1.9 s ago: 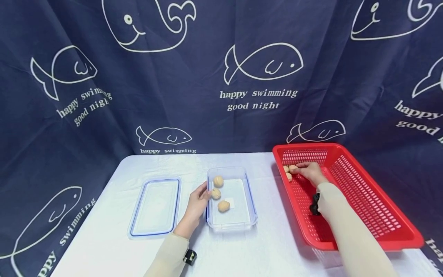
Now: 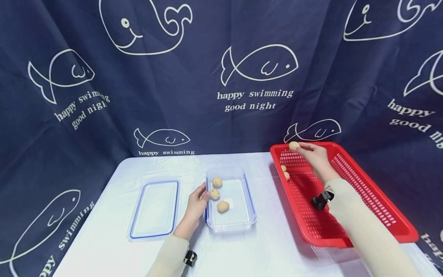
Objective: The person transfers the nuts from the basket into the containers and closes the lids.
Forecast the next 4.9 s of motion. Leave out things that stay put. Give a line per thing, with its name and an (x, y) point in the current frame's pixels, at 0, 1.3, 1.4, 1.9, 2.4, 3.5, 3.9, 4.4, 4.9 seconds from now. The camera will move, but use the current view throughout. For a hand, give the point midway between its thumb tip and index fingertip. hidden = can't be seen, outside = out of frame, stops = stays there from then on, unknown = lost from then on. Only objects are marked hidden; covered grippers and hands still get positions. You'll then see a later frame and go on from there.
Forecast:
walnut: (294, 146) (244, 151) (240, 155) (226, 173) (224, 185) (228, 197) stops
right hand: (300, 145) (250, 152) (246, 155) (231, 173) (228, 185) (231, 184) (230, 161) (242, 134) (270, 128)

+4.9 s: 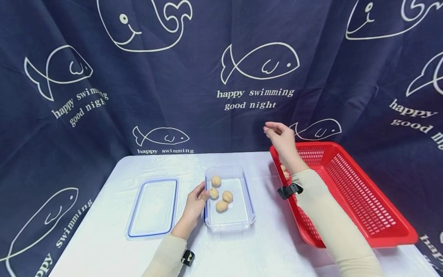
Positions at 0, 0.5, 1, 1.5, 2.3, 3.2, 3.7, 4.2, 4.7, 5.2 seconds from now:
walnut: (287, 175) (287, 175) (287, 175) (287, 175) (288, 178) (288, 173) (291, 163) (288, 152) (272, 148) (250, 150)
right hand: (270, 127) (288, 136) (293, 148) (293, 163) (292, 179) (294, 173) (297, 162) (295, 152) (279, 147) (255, 150)

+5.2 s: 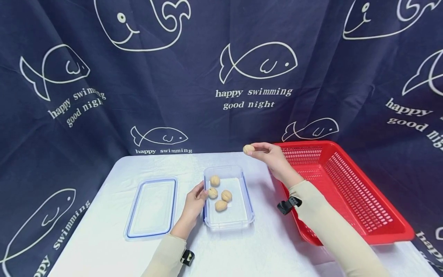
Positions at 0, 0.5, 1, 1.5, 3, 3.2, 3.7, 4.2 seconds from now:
walnut: (248, 149) (232, 156) (221, 161) (218, 169) (221, 188) stops
right hand: (254, 149) (237, 156) (225, 162) (221, 170) (236, 150) (246, 143) (274, 140) (289, 148)

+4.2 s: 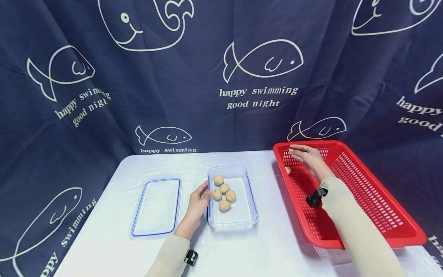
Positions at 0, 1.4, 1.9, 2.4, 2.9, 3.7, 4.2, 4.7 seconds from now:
walnut: (288, 170) (288, 169) (289, 170) (289, 171) (290, 170) (288, 161) (284, 156) (268, 158)
right hand: (294, 148) (293, 168) (292, 170) (294, 174) (296, 172) (294, 162) (289, 156) (274, 158)

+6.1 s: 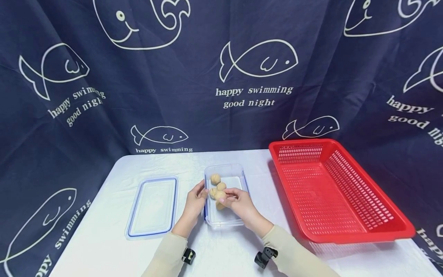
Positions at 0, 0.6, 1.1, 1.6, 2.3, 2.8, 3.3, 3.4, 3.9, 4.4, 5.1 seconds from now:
walnut: (221, 196) (216, 207) (219, 217) stops
clear plastic lid with blue rim: (153, 206) (153, 206) (153, 206) (153, 206) (153, 206) (155, 206) (156, 202) (158, 200) (169, 184) (185, 169) (213, 159)
left hand: (210, 186) (209, 186) (209, 186) (190, 187) (152, 195) (141, 203) (140, 199) (140, 197) (147, 185) (162, 173) (190, 157)
right hand: (225, 197) (220, 209) (222, 205) (214, 196) (173, 206) (172, 216) (173, 216) (175, 214) (190, 199) (211, 181) (237, 166)

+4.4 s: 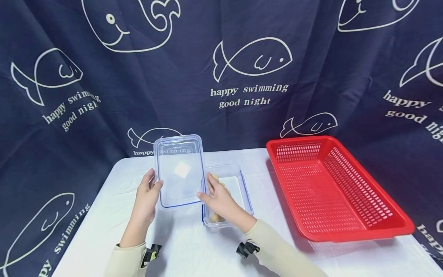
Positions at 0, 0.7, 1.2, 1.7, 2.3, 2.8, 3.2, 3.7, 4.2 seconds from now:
clear plastic lid with blue rim: (181, 171) (209, 160) (218, 162) (221, 183) (224, 187) (225, 192) stops
left hand: (158, 175) (185, 158) (192, 169) (205, 182) (208, 185) (209, 188) stops
right hand: (207, 182) (233, 166) (252, 161) (247, 173) (246, 178) (247, 181) (249, 184) stops

